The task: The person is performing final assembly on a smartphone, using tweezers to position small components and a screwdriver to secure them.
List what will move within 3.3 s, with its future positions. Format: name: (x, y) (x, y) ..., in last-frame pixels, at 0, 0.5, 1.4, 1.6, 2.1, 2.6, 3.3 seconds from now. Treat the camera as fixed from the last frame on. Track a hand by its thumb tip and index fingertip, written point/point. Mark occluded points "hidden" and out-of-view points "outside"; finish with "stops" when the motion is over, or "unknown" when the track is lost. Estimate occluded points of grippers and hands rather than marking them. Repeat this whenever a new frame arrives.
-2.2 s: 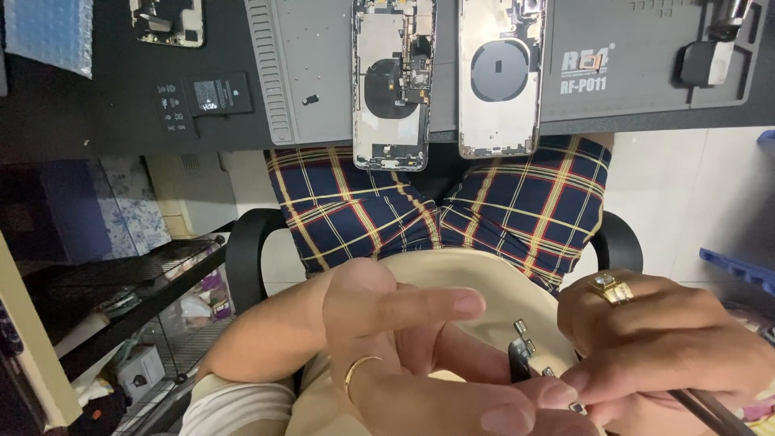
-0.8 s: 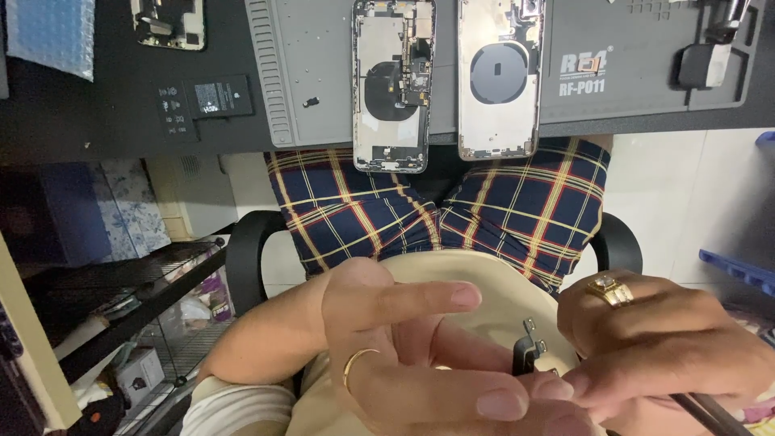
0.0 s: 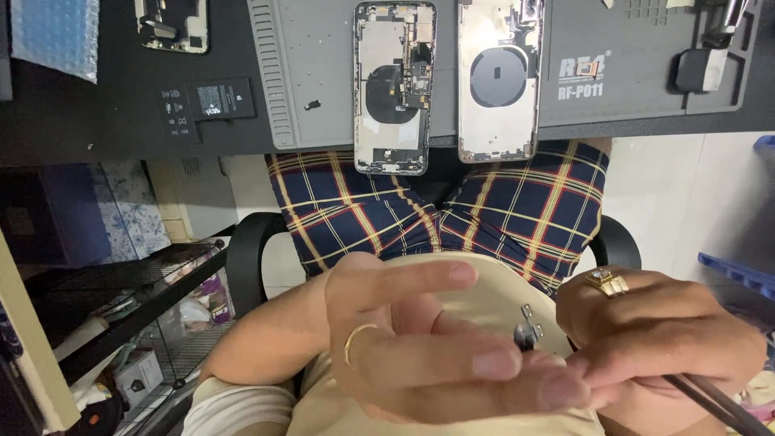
front camera module with flex cables: (528, 339) (543, 262) (548, 286) (551, 290) (552, 295) (557, 308) (557, 387)
metal tweezers: (708, 400) (727, 298) (696, 337) (693, 332) (695, 344) (699, 375) hidden
left hand: (515, 346)/(564, 375) (538, 280)/(546, 272) (539, 302)/(533, 307) (536, 303)/(528, 309) (540, 308)/(543, 294) (547, 306)/(555, 304) (559, 351)/(568, 347)
right hand: (583, 388)/(582, 372) (658, 305)/(628, 265) (562, 284)/(580, 263) (566, 292)/(582, 264) (572, 301)/(581, 274) (576, 327)/(582, 295) (582, 392)/(583, 375)

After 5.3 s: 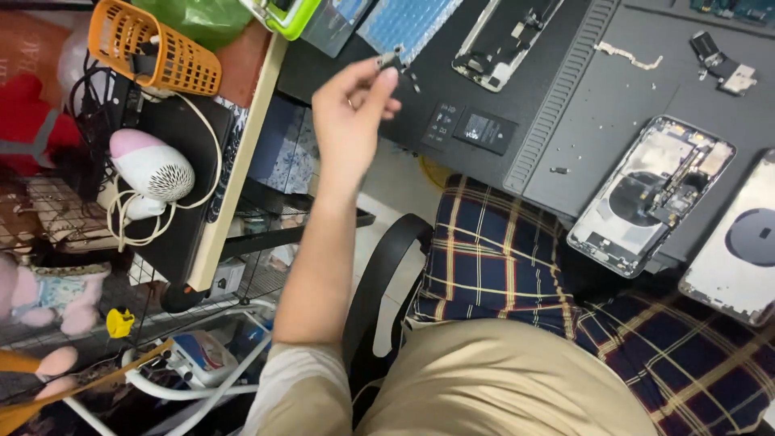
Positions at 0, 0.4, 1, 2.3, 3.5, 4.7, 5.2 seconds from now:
front camera module with flex cables: (394, 64) (410, 30) stops
phone housing with logic board: (650, 196) (650, 196) (650, 196) (667, 197) (679, 311) (688, 324) (694, 321)
left hand: (393, 78)/(391, 58) (394, 28)/(400, 18) (448, 152)/(454, 137) (573, 249)/(567, 271) (615, 329)/(591, 340) (629, 350)/(590, 350) (631, 339)/(593, 344)

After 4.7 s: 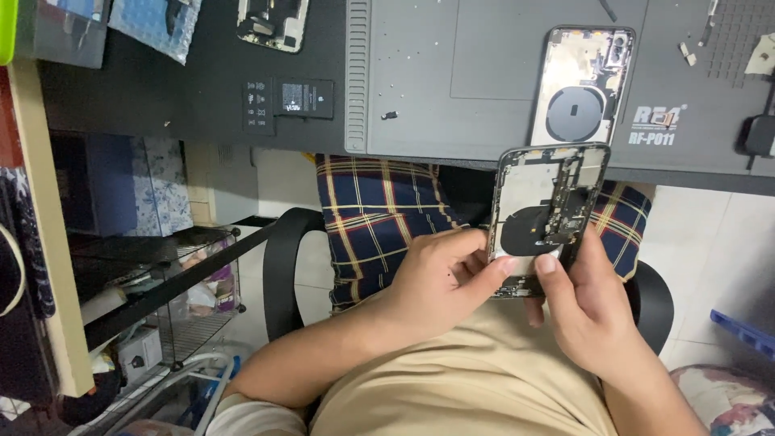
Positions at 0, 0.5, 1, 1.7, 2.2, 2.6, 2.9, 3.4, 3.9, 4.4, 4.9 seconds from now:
phone housing with logic board: (545, 219) (548, 215) (545, 211) (562, 228) (560, 229) (554, 231) (540, 230) (546, 227) (532, 215) (535, 208) (542, 210)
left hand: (511, 262)/(483, 277) (510, 252)/(483, 271) (505, 247)/(488, 262) (512, 261)/(496, 271) (513, 264)/(499, 272) (509, 265)/(494, 273) (500, 262)/(485, 273) (502, 262)/(481, 277) (497, 249)/(486, 261) (495, 250)/(492, 257) (501, 257)/(487, 268)
right hand: (544, 254)/(538, 247) (557, 253)/(543, 232) (549, 248)/(540, 217) (560, 267)/(540, 244) (558, 268)/(540, 248) (552, 269)/(536, 236) (548, 268)/(530, 249) (546, 265)/(529, 243) (542, 254)/(520, 238) (557, 243)/(573, 230) (572, 253)/(555, 255)

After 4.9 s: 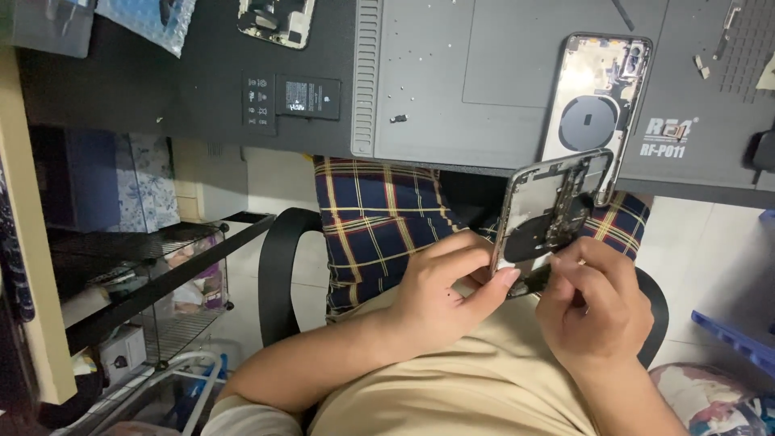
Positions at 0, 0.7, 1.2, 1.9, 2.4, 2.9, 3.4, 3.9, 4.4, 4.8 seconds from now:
phone housing with logic board: (550, 222) (554, 230) (516, 210) (502, 189) (494, 180) (488, 172) (493, 140) (483, 152) stops
left hand: (511, 271)/(497, 282) (510, 269)/(499, 280) (490, 249)/(465, 273) (481, 226)/(483, 233) (473, 213)/(485, 209) (464, 221)/(469, 227) (462, 201)/(470, 210) (370, 181)/(342, 191) (373, 172)/(365, 156) (413, 191)/(406, 181)
right hand: (578, 265)/(561, 267) (603, 269)/(638, 286) (571, 262)/(574, 250) (549, 265)/(551, 249) (510, 256)/(500, 279) (492, 248)/(485, 264) (499, 232)/(489, 237) (551, 275)/(584, 227) (565, 253)/(565, 236) (559, 250)/(556, 215)

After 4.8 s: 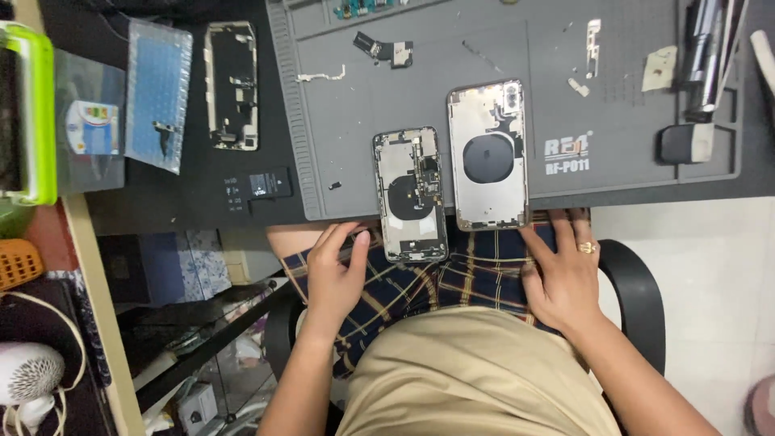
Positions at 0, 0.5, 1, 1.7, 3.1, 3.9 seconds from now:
metal tweezers: (764, 63) (764, 63) (764, 63) hidden hidden outside
left hand: (366, 237)/(366, 228) (367, 246)/(367, 221) (356, 255)/(362, 224) (380, 241)/(387, 228) (367, 222)/(381, 226) (393, 231)/(380, 216)
right hand: (532, 265)/(522, 232) (513, 211)/(526, 193) (460, 180)/(471, 166) (467, 240)/(482, 234) (475, 235)/(484, 228) outside

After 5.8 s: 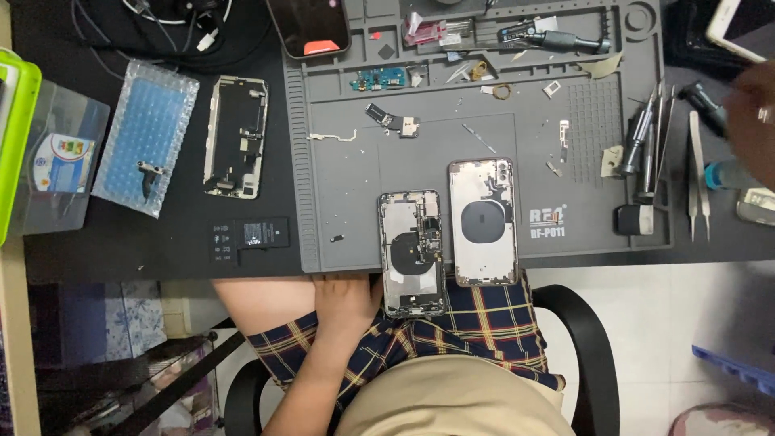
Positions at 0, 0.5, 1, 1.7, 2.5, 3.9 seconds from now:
dark gray precision screwdriver: hidden hidden hidden (486, 200) hidden (521, 162)
left hand: (385, 273)/(359, 245) (360, 288)/(345, 296) (415, 313)/(385, 265) (451, 303)/(408, 229) (445, 309)/(403, 233) (369, 228)/(342, 177)

